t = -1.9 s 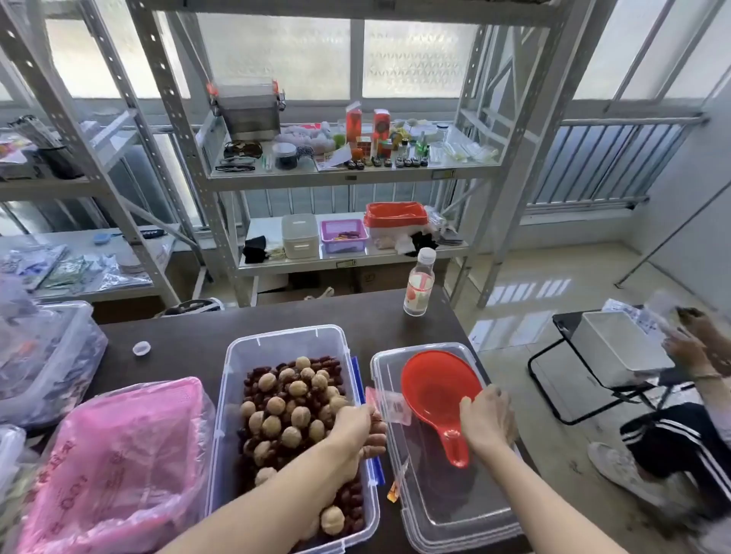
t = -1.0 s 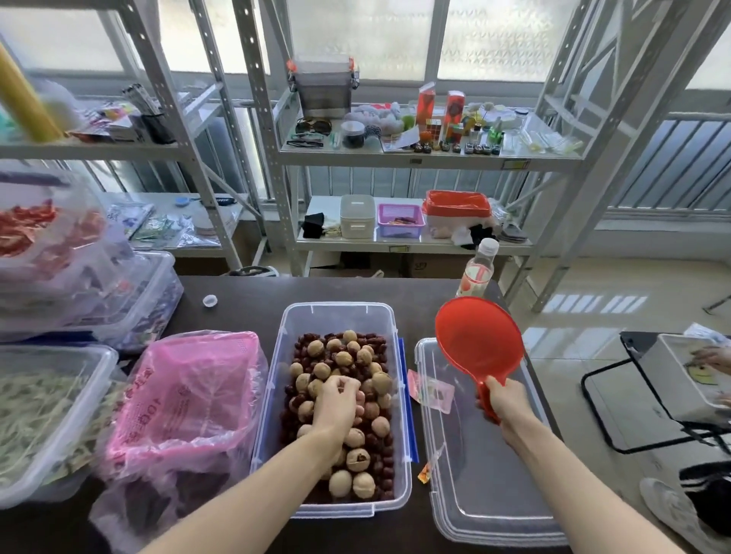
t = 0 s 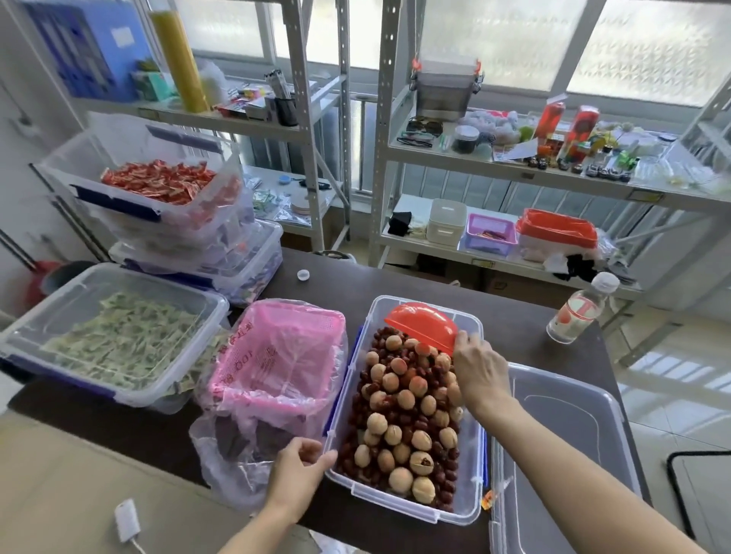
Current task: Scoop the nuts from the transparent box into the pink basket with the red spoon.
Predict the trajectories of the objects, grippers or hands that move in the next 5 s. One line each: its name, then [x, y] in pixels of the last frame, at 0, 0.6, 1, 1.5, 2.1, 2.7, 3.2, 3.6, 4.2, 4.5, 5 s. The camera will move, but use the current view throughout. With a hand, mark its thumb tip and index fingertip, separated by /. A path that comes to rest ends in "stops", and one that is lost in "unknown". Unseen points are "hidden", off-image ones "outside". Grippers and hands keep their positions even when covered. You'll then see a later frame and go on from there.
red plastic scoop spoon: [424, 327] [425, 351] [408, 366] [412, 385] [416, 356] [339, 323] [314, 331] [298, 342] [286, 338] [304, 318] [367, 312]
mixed walnuts and red dates: [404, 414] [404, 414] [404, 414] [392, 394] [395, 362] [319, 333] [307, 344] [286, 362] [281, 375] stops
left hand: [334, 456]/[324, 454] [332, 456]/[322, 462] [333, 455]/[323, 460] [332, 456]/[322, 461] [333, 457]/[322, 460] [295, 411]/[296, 429] [267, 396]/[265, 401] [269, 400]/[263, 397] [267, 398]/[263, 398] [273, 395]/[268, 399] [341, 403]/[332, 413]
right hand: [467, 353]/[462, 344] [469, 381]/[457, 376] [446, 406]/[437, 399] [432, 430]/[423, 433] [434, 398]/[432, 403] [360, 361]/[358, 366] [341, 362]/[337, 372] [332, 370]/[328, 362] [339, 364]/[328, 366] [354, 343]/[341, 338] [416, 354]/[402, 338]

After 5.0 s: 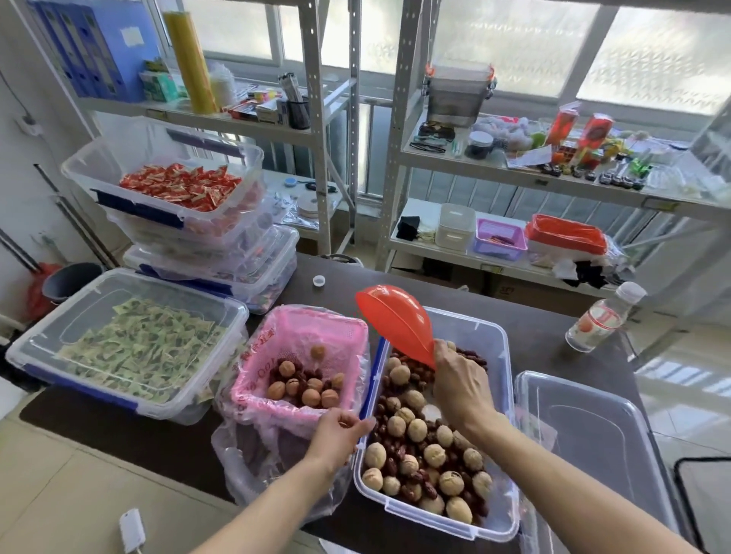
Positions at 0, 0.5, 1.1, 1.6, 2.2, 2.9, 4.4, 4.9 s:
red plastic scoop spoon: [397, 323] [451, 378] [450, 394] [447, 409] [423, 421] [439, 406] [340, 337] [323, 338]
mixed walnuts and red dates: [304, 384] [304, 384] [304, 384] [304, 384] [304, 384] [304, 384] [326, 359] [310, 371]
left hand: [374, 417]/[366, 428] [372, 455]/[359, 459] [371, 453]/[363, 466] [370, 451]/[363, 464] [372, 453]/[362, 464] [372, 453]/[362, 463] [298, 408]/[296, 411] [298, 410]/[293, 407]
right hand: [451, 368]/[436, 351] [491, 416]/[486, 410] [496, 428]/[486, 419] [476, 452]/[468, 446] [455, 460]/[451, 460] [462, 446]/[459, 451] [372, 368]/[368, 378] [365, 365]/[359, 360]

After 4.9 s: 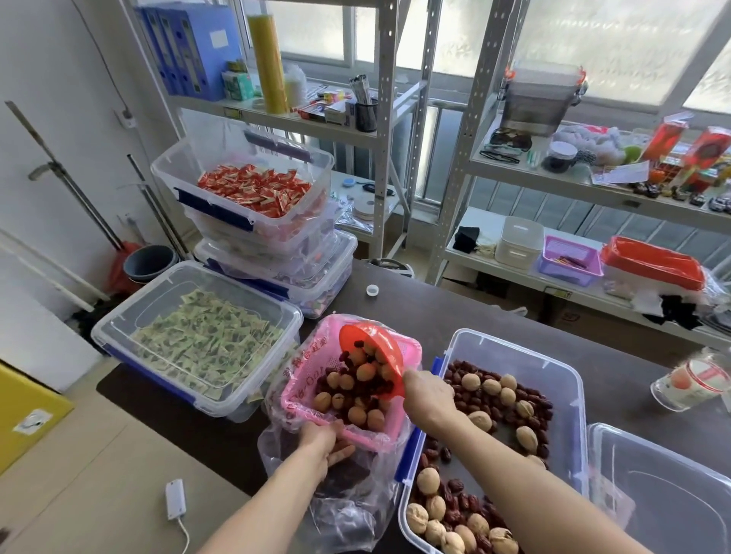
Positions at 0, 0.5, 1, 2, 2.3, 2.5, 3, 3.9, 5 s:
red plastic scoop spoon: [375, 356] [372, 349] [412, 325] [525, 423] [528, 432] [522, 436] [509, 472] [477, 483] [501, 412]
mixed walnuts and red dates: [356, 386] [357, 390] [357, 390] [357, 390] [357, 390] [357, 390] [357, 390] [357, 390] [469, 402]
left hand: [341, 425]/[335, 420] [340, 425]/[334, 419] [359, 431]/[357, 440] [416, 486]/[409, 477] stops
right hand: [417, 392]/[410, 385] [426, 367]/[413, 367] [454, 368]/[447, 363] [606, 456]/[585, 449] [605, 466]/[583, 463] [582, 463]/[564, 463] [553, 489]/[541, 473] [522, 535]/[510, 544] [537, 462]/[522, 465]

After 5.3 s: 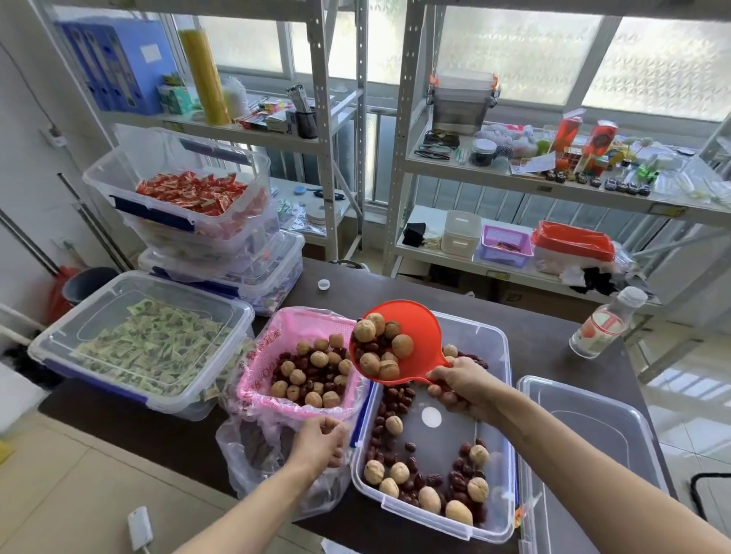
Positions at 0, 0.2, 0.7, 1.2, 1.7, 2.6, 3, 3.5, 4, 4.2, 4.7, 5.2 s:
red plastic scoop spoon: [399, 343] [370, 339] [330, 334] [314, 325] [294, 328] [406, 305] [453, 334] [430, 342] [425, 355] [419, 378] [408, 421] [416, 434]
mixed walnuts and red dates: [379, 347] [353, 346] [322, 346] [305, 357] [296, 371] [305, 369] stops
left hand: [345, 425]/[343, 435] [316, 415]/[318, 428] [287, 398]/[291, 404] [287, 406]/[287, 399] [287, 404]/[287, 402] [336, 417]/[334, 425] [365, 437]/[362, 441] stops
right hand: [431, 377]/[431, 378] [404, 369]/[402, 372] [368, 359]/[362, 368] [343, 344]/[338, 343] [347, 339]/[337, 344] [447, 337]/[449, 338] [514, 368]/[504, 366] [474, 364]/[473, 351] [460, 394]/[451, 390] [456, 422]/[447, 421] [447, 467]/[442, 467] [449, 482]/[454, 481]

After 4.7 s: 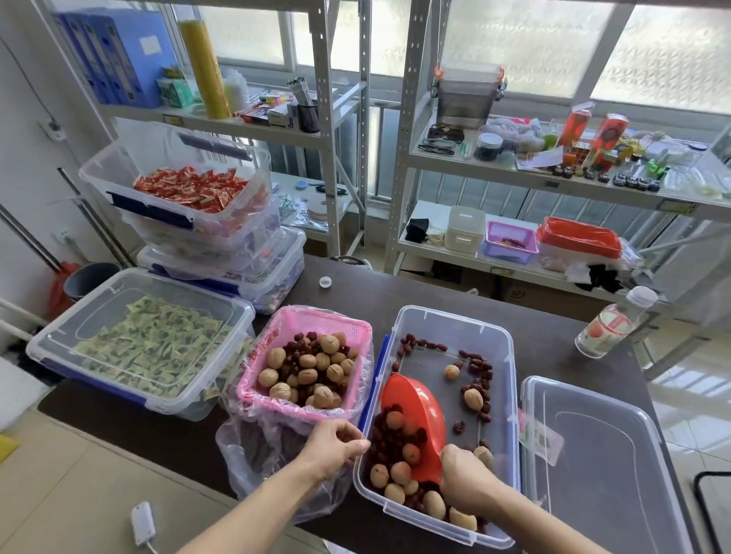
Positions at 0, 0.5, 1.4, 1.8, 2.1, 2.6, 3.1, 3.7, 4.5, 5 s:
red plastic scoop spoon: [412, 425] [421, 438] [450, 391] [418, 354] [375, 340] [326, 333] [304, 327] [315, 307] [436, 307] [458, 376]
mixed walnuts and red dates: [307, 370] [307, 370] [420, 388] [389, 353] [351, 345] [315, 349] [299, 366] [306, 369] stops
left hand: [369, 444]/[366, 443] [369, 445]/[364, 443] [369, 444]/[365, 442] [353, 433]/[351, 436] [309, 413]/[309, 421] [284, 401]/[288, 406] [284, 410]/[288, 407] [289, 411]/[291, 413] [375, 408]/[366, 414] [375, 426]/[366, 426]
right hand: [453, 473]/[447, 473] [454, 488]/[459, 487] [474, 449]/[474, 445] [440, 408]/[428, 407] [398, 385]/[393, 385] [361, 370]/[349, 374] [341, 362]/[339, 361] [363, 338]/[352, 335] [476, 348]/[473, 348] [522, 386]/[508, 389]

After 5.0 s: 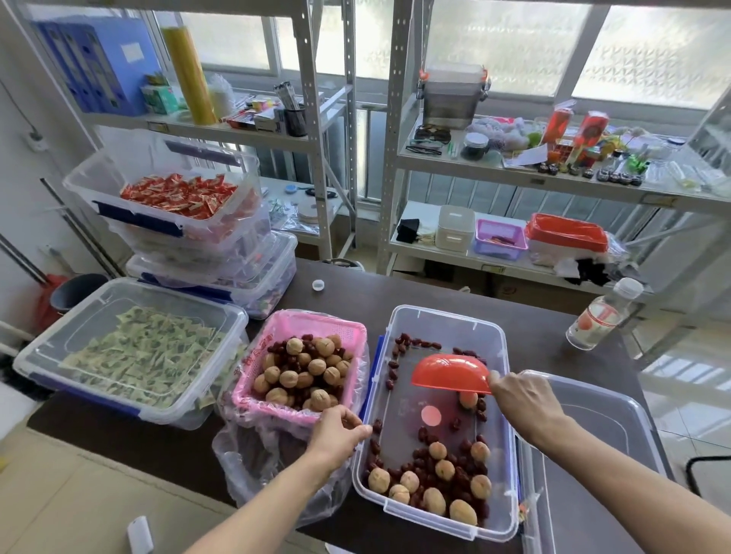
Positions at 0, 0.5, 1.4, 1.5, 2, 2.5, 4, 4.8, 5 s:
red plastic scoop spoon: [452, 374] [456, 407] [428, 461] [428, 459] [426, 451] [444, 416] [335, 337] [322, 317] [327, 310]
mixed walnuts and red dates: [303, 372] [303, 372] [303, 372] [303, 372] [392, 454] [414, 414] [330, 345] [300, 373] [300, 373]
left hand: [372, 427]/[363, 427] [370, 430]/[362, 441] [369, 435]/[361, 449] [369, 436]/[361, 449] [368, 438]/[357, 448] [367, 437]/[357, 447] [292, 406]/[291, 409] stops
right hand: [515, 380]/[502, 383] [508, 393]/[497, 394] [481, 463]/[485, 479] [474, 467]/[481, 482] [467, 480]/[472, 489] [485, 456]/[489, 463] [379, 358]/[375, 364] [375, 331]/[366, 333] [379, 327]/[371, 327]

